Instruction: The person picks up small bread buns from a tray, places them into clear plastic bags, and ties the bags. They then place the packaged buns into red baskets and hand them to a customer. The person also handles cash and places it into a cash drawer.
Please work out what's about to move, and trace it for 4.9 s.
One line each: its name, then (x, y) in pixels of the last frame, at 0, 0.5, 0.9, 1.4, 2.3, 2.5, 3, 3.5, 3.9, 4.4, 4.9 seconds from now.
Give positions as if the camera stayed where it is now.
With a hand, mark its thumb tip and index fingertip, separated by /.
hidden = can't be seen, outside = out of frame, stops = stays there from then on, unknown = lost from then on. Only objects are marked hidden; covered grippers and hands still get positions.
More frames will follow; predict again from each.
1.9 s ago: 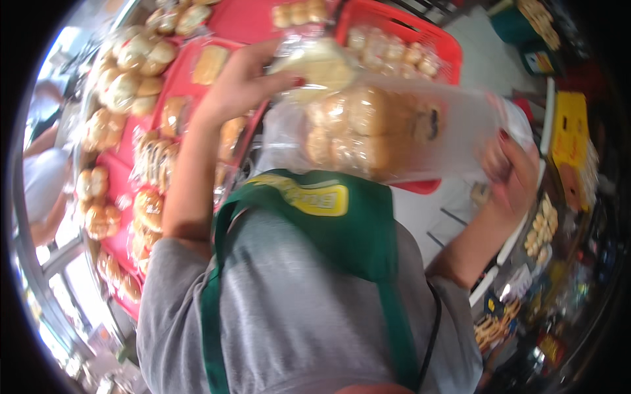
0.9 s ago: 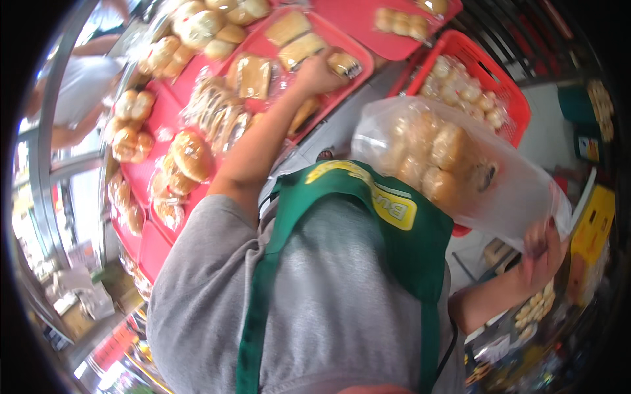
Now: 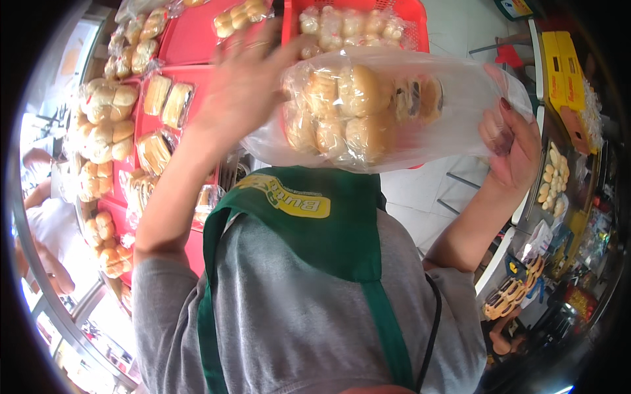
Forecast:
translucent carrier bag of bread: (375, 110) (372, 97) (324, 93) (109, 188) (49, 216) (51, 210) (39, 206) (43, 191) stops
purple banknote: hidden hidden hidden hidden (85, 268) (80, 266) (66, 258) (50, 248) (167, 191) (395, 149) (486, 151)
left hand: (283, 88)/(306, 42) (244, 101)/(256, 103) (125, 156)/(147, 132) unknown
right hand: (504, 106)/(486, 72) (499, 71)/(476, 41) (541, 47)/(515, 10) unknown

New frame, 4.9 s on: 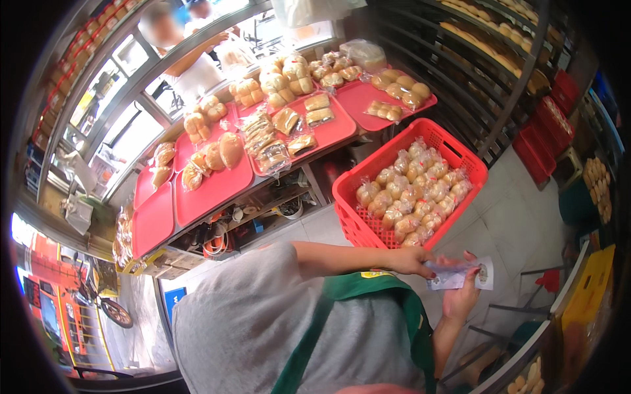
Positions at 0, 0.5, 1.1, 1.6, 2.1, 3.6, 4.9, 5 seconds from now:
purple banknote: (460, 274) (419, 246) (407, 242) (408, 243) (399, 237) stops
left hand: (430, 278)/(431, 276) (297, 121)/(294, 113) (246, 79)/(237, 80) (249, 70)/(246, 69) (292, 105)/(286, 94) (353, 232)/(373, 219) stops
right hand: (477, 268)/(466, 253) (425, 249)/(424, 237) (414, 247)/(416, 233) (411, 249)/(416, 233) (406, 241)/(408, 225) stops

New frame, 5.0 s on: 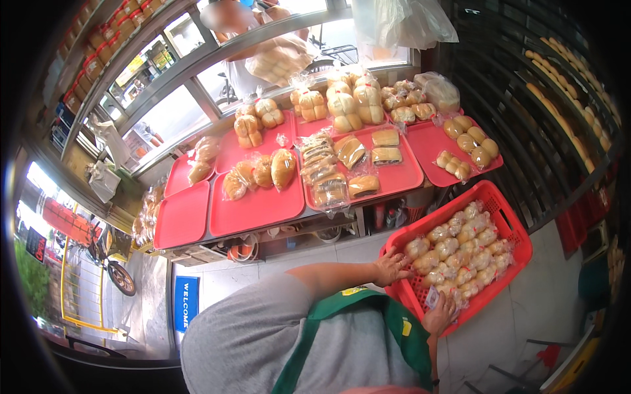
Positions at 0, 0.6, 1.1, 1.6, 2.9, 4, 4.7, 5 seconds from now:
purple banknote: (433, 297) (432, 297) (423, 245) (404, 238) hidden hidden (394, 225) (394, 218)
wrapped striped pastry with dark filling: hidden hidden hidden hidden (282, 64) (224, 25) hidden hidden
left hand: (391, 283)/(412, 276) (390, 281)/(411, 274) (397, 259)/(413, 249) (321, 153)/(322, 145) (277, 62)/(280, 61) (223, 27)/(223, 25) (343, 140)/(346, 129) (374, 206)/(382, 204)
right hand: (436, 307)/(442, 293) (433, 306)/(440, 291) (426, 254)/(429, 233) (409, 241)/(409, 230) (411, 245)/(415, 238) (407, 246)/(413, 241) (399, 227)/(401, 221) (401, 220)/(401, 217)

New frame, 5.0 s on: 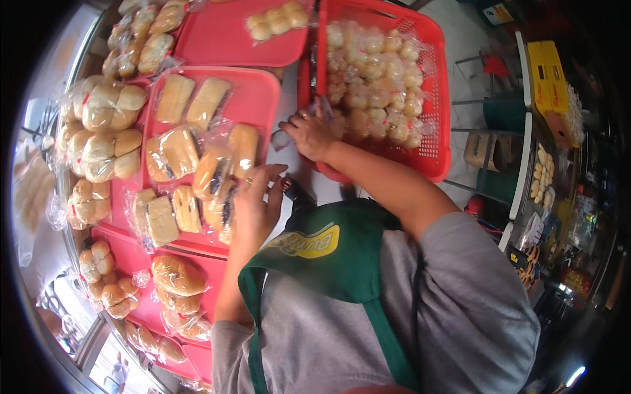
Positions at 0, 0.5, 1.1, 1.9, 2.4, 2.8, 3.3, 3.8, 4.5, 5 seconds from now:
purple banknote: (283, 139) (411, 117) (498, 116) (507, 3) outside outside hidden hidden hidden hidden
left hand: (277, 181)/(281, 169) (389, 183)/(392, 165) (416, 178)/(403, 165) (505, 1)/outside outside outside unknown
right hand: (291, 132)/(284, 128) (454, 168)/(456, 156) (502, 117)/(494, 113) (511, 3)/(509, 2) outside outside unknown

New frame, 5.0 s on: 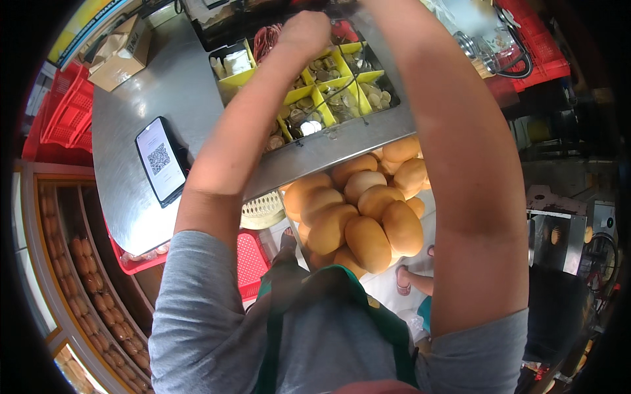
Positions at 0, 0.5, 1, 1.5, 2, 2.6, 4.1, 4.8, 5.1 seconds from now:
black cash box lid: (258, 12) (241, 10) (310, 73) (310, 73) hidden hidden hidden hidden hidden
left hand: (318, 32)/(315, 32) (317, 31)/(316, 22) (309, 247)/(311, 200) (371, 379)/(392, 369) outside outside outside outside outside
right hand: outside outside (323, 128)/(328, 86) (399, 372)/(418, 370) outside outside outside outside outside

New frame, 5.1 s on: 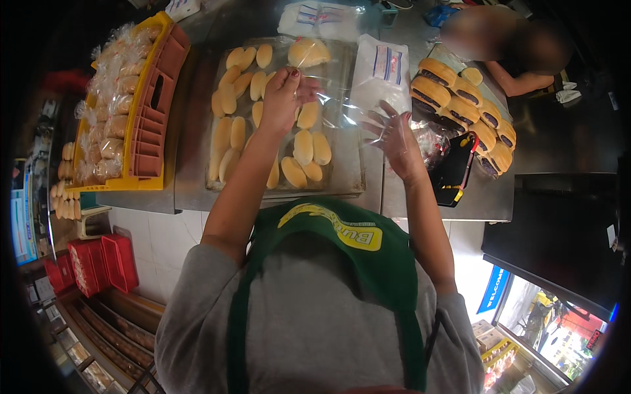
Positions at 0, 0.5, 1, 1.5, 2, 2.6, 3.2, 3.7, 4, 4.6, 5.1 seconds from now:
small clear plastic bag: (340, 106) (322, 95) (374, 142) (400, 174) (411, 141) (402, 121) (353, 124) (362, 132) (354, 134) (363, 127) (365, 132)
crumpled clear bag of red ties: (430, 141) (429, 140) (429, 140) (405, 156) (407, 152) (416, 149) stops
pair of small oval buns: (276, 143) (276, 143) (276, 143) (276, 143) (276, 143) (275, 144) (346, 119) (363, 132) (357, 135) (368, 130) (369, 134)
left hand: (295, 71)/(304, 77) (272, 67)/(279, 69) (363, 129)/(385, 115) (390, 140)/(385, 147) (379, 137)/(370, 131) (277, 161)/(279, 143) (341, 125)/(345, 107) (350, 138)/(347, 123) (341, 135)/(337, 122) (283, 127)/(284, 108) (286, 134)/(279, 116)
right hand: (403, 115)/(381, 105) (364, 123)/(358, 109) (361, 131)/(374, 132) (417, 116)/(412, 125) (432, 132)/(417, 140) (418, 147)/(410, 123) (360, 133)/(362, 102) (341, 151)/(334, 123) (366, 143)/(362, 120) (381, 132)/(373, 107) (383, 139)/(376, 115)

